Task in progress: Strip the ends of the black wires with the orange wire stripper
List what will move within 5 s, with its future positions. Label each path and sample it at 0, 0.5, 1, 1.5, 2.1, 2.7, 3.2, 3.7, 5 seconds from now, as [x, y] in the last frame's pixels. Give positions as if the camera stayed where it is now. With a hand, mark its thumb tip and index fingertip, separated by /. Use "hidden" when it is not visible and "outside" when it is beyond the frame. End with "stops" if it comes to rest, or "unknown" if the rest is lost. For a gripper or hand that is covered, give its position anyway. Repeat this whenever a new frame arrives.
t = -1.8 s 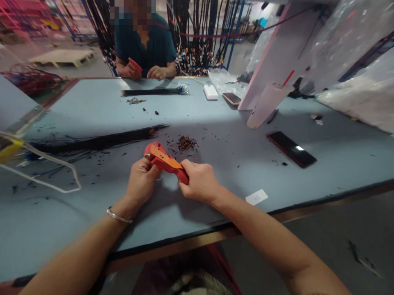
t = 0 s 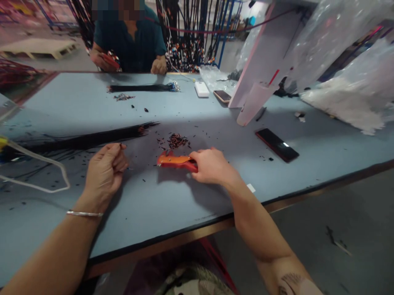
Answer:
orange wire stripper: [180, 161] [180, 155] [164, 155] [172, 151] [177, 150] [175, 151] [174, 153] [174, 154] [161, 170]
short black wire piece: [122, 146] [122, 146] [135, 150] [151, 161] [156, 165] [159, 168] [159, 170] [144, 156] [140, 154]
left hand: [124, 144]/[124, 150] [123, 145]/[124, 149] [136, 152]/[137, 150] [145, 160]/[148, 162] [153, 167]/[156, 155] [156, 169]/[160, 170] [158, 170]/[159, 173] [142, 158]/[145, 159] [137, 156]/[139, 158]
right hand: [192, 171]/[193, 164] [190, 164]/[193, 158] [173, 177]/[166, 166] [169, 176]/[164, 166] [174, 171]/[167, 161] [173, 176]/[165, 165] [172, 177]/[165, 167] [177, 175]/[165, 168] [170, 194]/[159, 190]

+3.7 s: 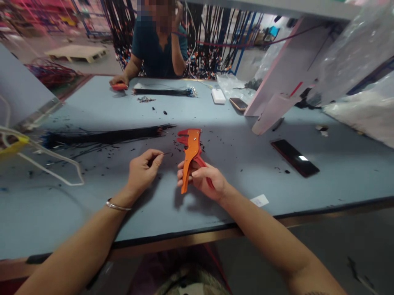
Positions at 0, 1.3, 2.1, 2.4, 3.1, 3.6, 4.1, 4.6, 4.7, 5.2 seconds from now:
orange wire stripper: [192, 156] [179, 169] [180, 170] [181, 169] [182, 170] [181, 170] [180, 166] [183, 166] [188, 162] [188, 161]
right hand: [193, 176]/[182, 167] [186, 193]/[176, 187] [184, 192]/[178, 189] [185, 192]/[178, 189] [182, 192]/[182, 190] [176, 188]/[183, 193] [174, 183]/[182, 187] [181, 180]/[184, 185] [186, 174]/[188, 179] [190, 177]/[181, 174]

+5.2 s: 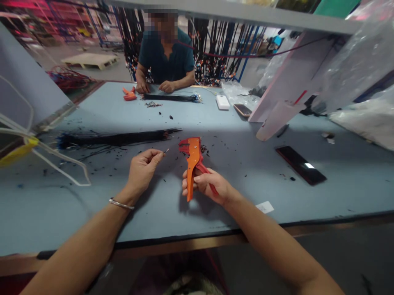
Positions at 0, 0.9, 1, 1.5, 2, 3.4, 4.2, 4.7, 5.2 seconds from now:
orange wire stripper: [193, 164] [178, 176] [179, 176] [180, 173] [180, 172] [181, 167] [200, 153] [189, 168] [190, 168]
short black wire piece: [166, 152] hidden hidden hidden hidden hidden [179, 165] [164, 153] [169, 153]
left hand: [163, 154]/[163, 157] [174, 164]/[170, 164] [175, 166]/[171, 165] [181, 169]/[176, 169] [182, 171]/[176, 170] [180, 168]/[176, 169] [180, 163]/[179, 166] [162, 157]/[162, 156] [167, 156]/[167, 157]
right hand: [195, 180]/[186, 177] [191, 186]/[187, 169] [192, 184]/[188, 168] [193, 183]/[190, 167] [194, 182]/[191, 167] [192, 179]/[193, 174] [198, 171]/[194, 168] [193, 185]/[185, 183] [194, 185]/[185, 183]

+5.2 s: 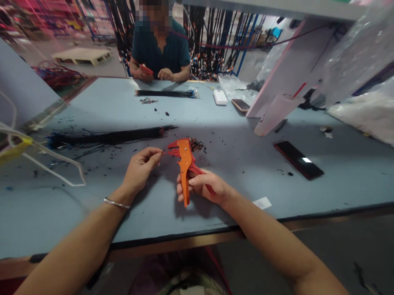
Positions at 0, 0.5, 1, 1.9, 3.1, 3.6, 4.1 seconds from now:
orange wire stripper: [186, 166] [185, 167] [196, 156] [188, 157] [190, 156] [185, 163] [174, 187]
short black wire piece: [164, 151] [166, 151] [155, 146] [159, 146] hidden hidden hidden
left hand: [163, 154]/[163, 155] [163, 154]/[163, 156] [154, 148]/[156, 151] [158, 147]/[157, 151] [156, 150]/[159, 153] [154, 149]/[157, 153] [152, 147]/[154, 151]
right hand: [190, 183]/[181, 181] [188, 186]/[180, 183] [196, 170]/[188, 167] [187, 178]/[180, 170] [186, 179]/[182, 170] [185, 181]/[182, 170] [182, 196]/[182, 175]

